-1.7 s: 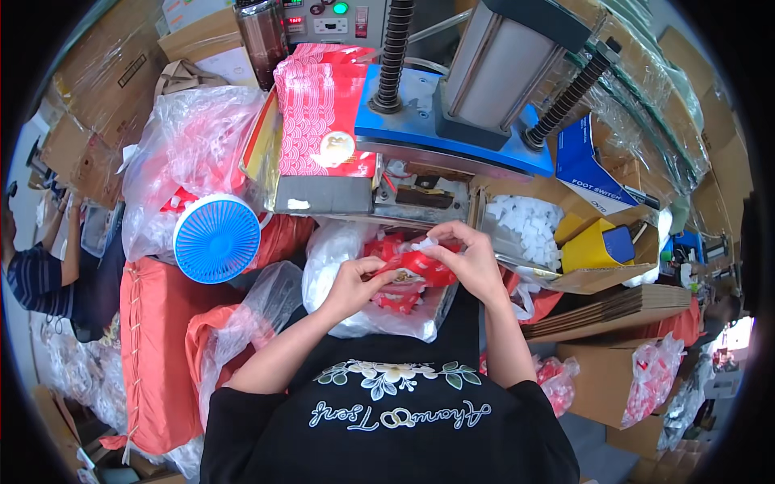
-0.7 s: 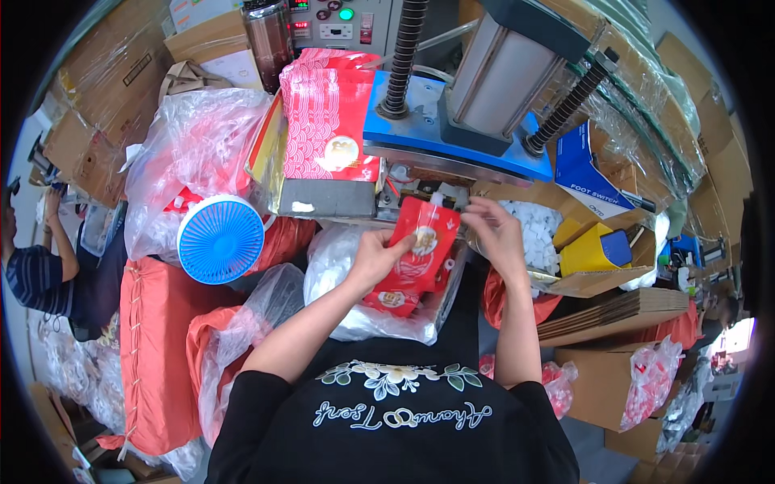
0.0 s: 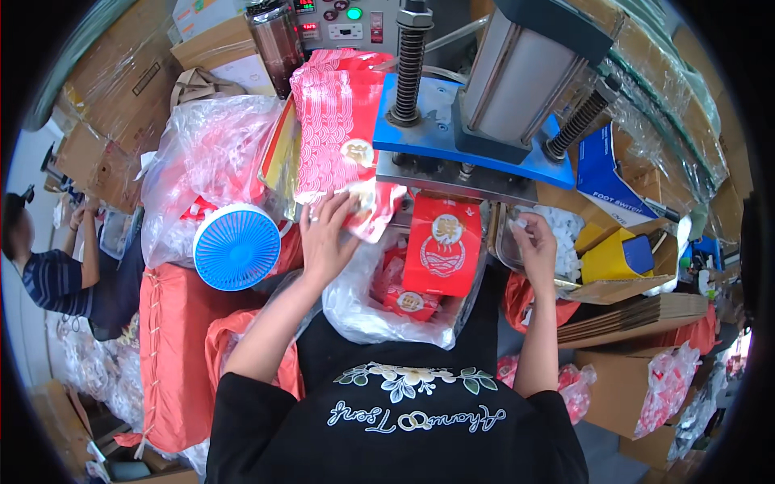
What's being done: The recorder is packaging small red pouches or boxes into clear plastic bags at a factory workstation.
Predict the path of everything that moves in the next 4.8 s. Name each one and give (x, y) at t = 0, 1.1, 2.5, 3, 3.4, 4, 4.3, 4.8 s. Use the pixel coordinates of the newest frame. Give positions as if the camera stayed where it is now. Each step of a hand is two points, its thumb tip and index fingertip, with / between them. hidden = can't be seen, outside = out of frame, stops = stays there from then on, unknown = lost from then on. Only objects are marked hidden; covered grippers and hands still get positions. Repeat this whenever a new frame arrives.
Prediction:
red printed pouch: (361, 206) (441, 245) hidden hidden hidden hidden hidden hidden
red printed pouch: hidden (343, 133) (428, 279) (441, 246) (442, 241) (442, 241) hidden hidden
red printed pouch: hidden hidden (341, 134) (341, 134) (338, 136) (397, 241) (424, 286) (429, 281)
white plastic spout: hidden hidden (471, 255) (448, 192) (446, 194) (443, 197) hidden hidden
white plastic spout: hidden hidden hidden hidden (514, 226) (488, 238) (451, 271) (462, 249)
left hand: (359, 226)/(349, 196) (440, 222)/(442, 229) (418, 270)/(416, 264) (434, 225)/(437, 233) (378, 190)/(362, 161) (394, 262)/(394, 257) (408, 292)/(410, 287) (424, 271)/(423, 271)
right hand: (515, 228)/(519, 217) (533, 231)/(541, 214) (475, 255)/(473, 241) (542, 232)/(551, 222) (518, 234)/(525, 222) (480, 249)/(486, 233) (444, 283)/(451, 264) (456, 262)/(461, 239)

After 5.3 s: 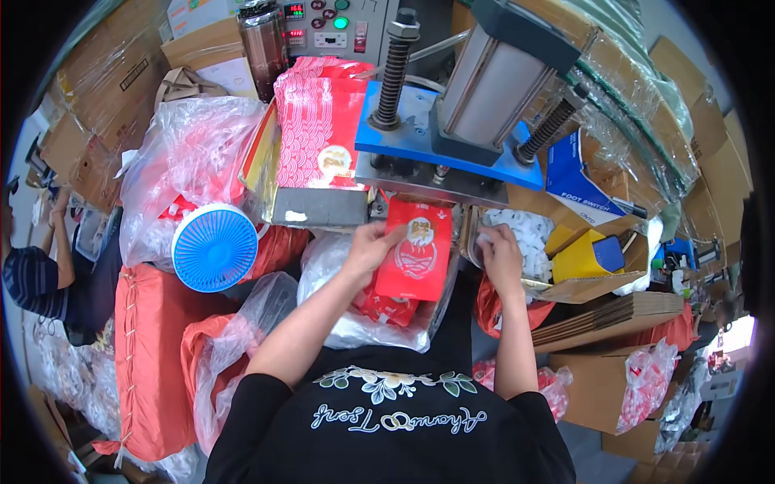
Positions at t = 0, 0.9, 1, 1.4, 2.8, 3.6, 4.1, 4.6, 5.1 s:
red printed pouch: (323, 139) (400, 283) (408, 269) (418, 248) hidden hidden hidden hidden hidden
red printed pouch: hidden hidden hidden (322, 131) (337, 204) (416, 251) (418, 249) (418, 249) hidden
red printed pouch: hidden hidden hidden hidden hidden (325, 162) (327, 163) (372, 239) (413, 267)
white plastic spout: hidden (425, 263) (428, 233) hidden hidden hidden hidden hidden hidden
white plastic spout: hidden hidden hidden hidden (492, 235) (426, 196) hidden hidden hidden
white plastic spout: hidden hidden hidden hidden hidden hidden (491, 252) (463, 241) (425, 212)
left hand: (399, 221)/(401, 222) (390, 288)/(386, 284) (397, 269)/(395, 271) (411, 224)/(413, 229) (324, 229)/(329, 220) (403, 245)/(406, 250) (367, 211)/(358, 197) (360, 260)/(359, 256) (403, 258)/(402, 262)
right hand: (485, 240)/(486, 228) (427, 274)/(426, 259) (443, 254)/(446, 229) (493, 262)/(496, 248) (490, 238)/(494, 227) (500, 232)/(510, 219) (492, 251)/(495, 244) (466, 250)/(470, 235) (462, 240)/(469, 214)

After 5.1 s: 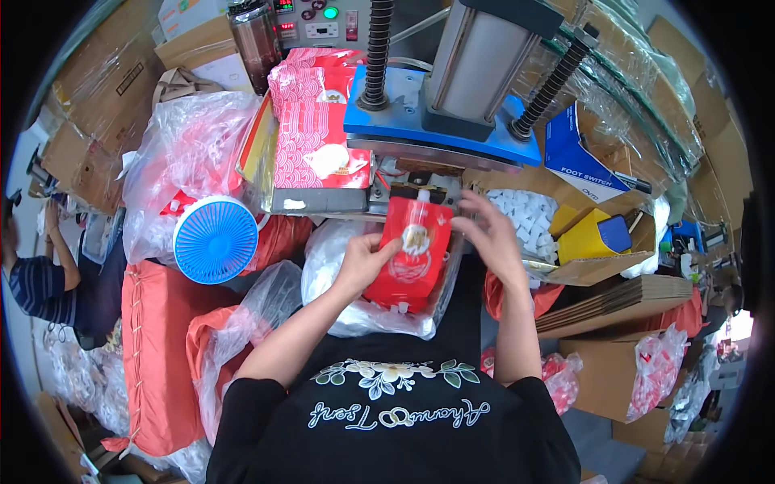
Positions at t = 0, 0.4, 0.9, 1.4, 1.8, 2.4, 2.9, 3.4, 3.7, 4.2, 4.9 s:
red printed pouch: (411, 250) (416, 230) (416, 230) hidden hidden hidden hidden hidden hidden hidden hidden
red printed pouch: (321, 148) (321, 148) (330, 192) (405, 265) (422, 232) (416, 240) (416, 240) (416, 240) hidden hidden hidden
red printed pouch: hidden hidden hidden (320, 146) (320, 146) (324, 189) (400, 267) (412, 266) (409, 255) (412, 221) (412, 221)
red printed pouch: hidden hidden hidden hidden hidden hidden hidden hidden (317, 146) (317, 146) (391, 263)
white plastic spout: hidden hidden (539, 227) (423, 242) (425, 237) (428, 230) (430, 224) (430, 224) hidden hidden hidden
white plastic spout: hidden hidden hidden hidden hidden (531, 225) (434, 258) (438, 261) (429, 213) (424, 204) (418, 191)
white plastic spout: hidden hidden hidden hidden hidden hidden hidden hidden hidden (500, 211) (423, 250)
left hand: (401, 243)/(401, 247) (396, 210)/(395, 210) (321, 219)/(323, 211) (388, 269)/(388, 266) (407, 213)/(412, 219) (318, 217)/(316, 201) (371, 271)/(378, 261) (380, 271)/(387, 264) (393, 249)/(395, 251) (388, 201)/(387, 198) (379, 271)/(378, 263)
right hand: (461, 222)/(467, 196) (499, 227)/(510, 213) (521, 223)/(523, 216) (425, 248)/(420, 231) (497, 237)/(502, 220) (539, 211)/(527, 212) (440, 259)/(443, 254) (440, 257)/(446, 260) (460, 213)/(448, 211) (508, 213)/(504, 201) (431, 250)/(430, 236)

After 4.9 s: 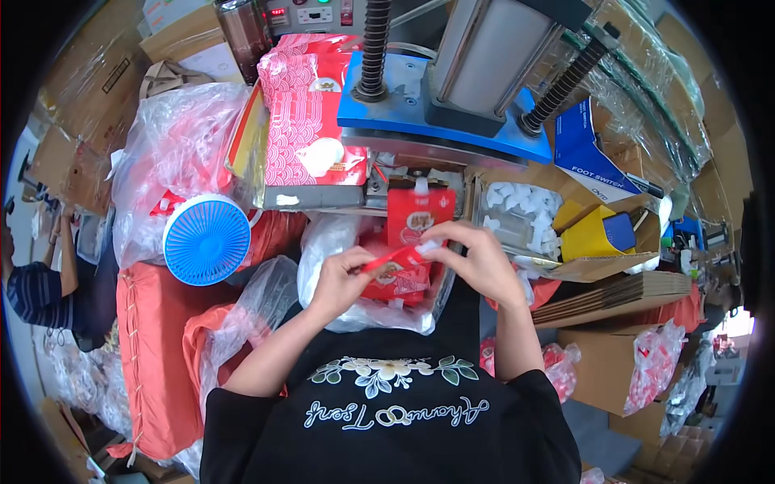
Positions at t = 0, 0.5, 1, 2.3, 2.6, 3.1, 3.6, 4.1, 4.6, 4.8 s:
red printed pouch: (392, 260) (422, 227) (420, 226) hidden hidden hidden hidden hidden hidden hidden
red printed pouch: (312, 140) (312, 140) (330, 191) (420, 223) (420, 223) hidden hidden hidden hidden hidden
red printed pouch: hidden hidden hidden (311, 139) (340, 194) (406, 259) (415, 229) (419, 222) hidden hidden
red printed pouch: hidden hidden hidden hidden hidden (314, 142) (314, 142) (331, 189) (407, 257) (415, 233)
white plastic spout: hidden hidden hidden (499, 205) (494, 209) (430, 236) hidden hidden hidden hidden
white plastic spout: hidden hidden hidden hidden hidden hidden hidden hidden (429, 222) (423, 174)
left hand: (380, 268)/(379, 260) (412, 210)/(415, 215) (324, 217)/(321, 192) (356, 191)/(338, 160) (336, 219)/(335, 210) (392, 261)/(390, 260) (404, 202)/(406, 207) (326, 214)/(328, 205) (400, 254)/(398, 255) (410, 215)/(411, 221)
right hand: (435, 248)/(434, 233) (499, 216)/(502, 207) (497, 224)/(498, 210) (496, 215)/(495, 198) (498, 211)/(496, 201) (431, 241)/(429, 224) (496, 205)/(499, 193) (508, 208)/(508, 208) (436, 227)/(431, 212) (496, 206)/(496, 197)

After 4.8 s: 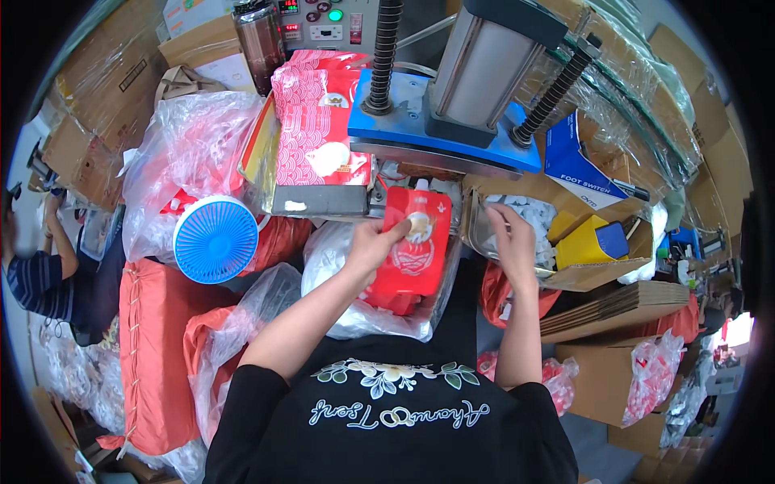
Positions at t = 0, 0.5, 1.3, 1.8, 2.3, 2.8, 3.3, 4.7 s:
red printed pouch: (321, 145) (322, 155) (405, 254) (415, 230) (415, 230) hidden hidden hidden
red printed pouch: hidden hidden (320, 143) (320, 143) (367, 219) (409, 244) (420, 230) hidden
red printed pouch: hidden hidden hidden hidden hidden (323, 163) (327, 168) (412, 232)
white plastic spout: hidden (498, 235) (422, 211) hidden hidden hidden hidden hidden
white plastic spout: hidden hidden hidden hidden (467, 220) (422, 193) hidden hidden
left hand: (409, 224)/(410, 230) (349, 212)/(335, 177) (390, 248)/(391, 248) (376, 188)/(364, 170) (360, 240)/(359, 234) (401, 235)/(400, 239) (360, 210)/(350, 182) (360, 190)/(348, 172)
right hand: (490, 215)/(490, 208) (498, 239)/(497, 230) (447, 227)/(450, 208) (493, 223)/(500, 219) (468, 225)/(471, 212) (468, 218)/(471, 206) (492, 241)/(491, 229) (486, 232)/(491, 221)

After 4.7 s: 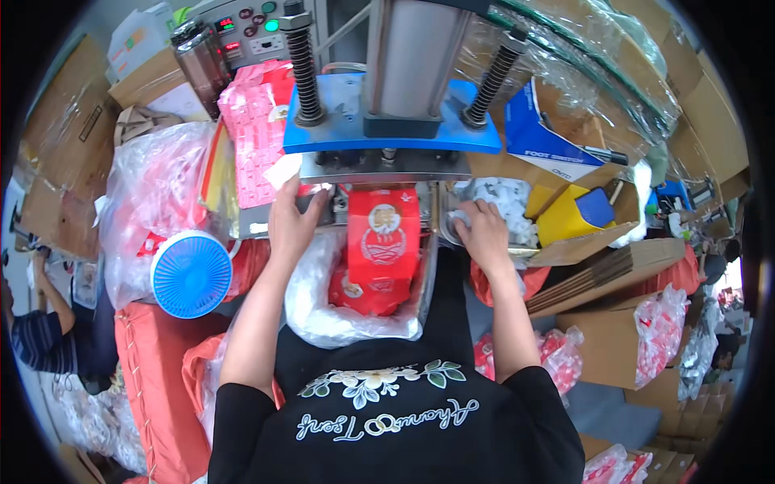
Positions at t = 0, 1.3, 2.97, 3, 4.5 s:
red printed pouch: (266, 163) (389, 237) hidden hidden hidden
red printed pouch: hidden (280, 159) (381, 239) (379, 236) hidden
red printed pouch: hidden hidden (269, 163) (269, 163) (388, 251)
left hand: (324, 201)/(309, 185) (372, 219)/(377, 224) (365, 212)/(367, 211) (359, 210)/(358, 207) (372, 247)/(374, 249)
right hand: (461, 219)/(464, 207) (480, 211)/(488, 201) (490, 211)/(498, 200) (486, 212)/(493, 201) (423, 230)/(422, 205)

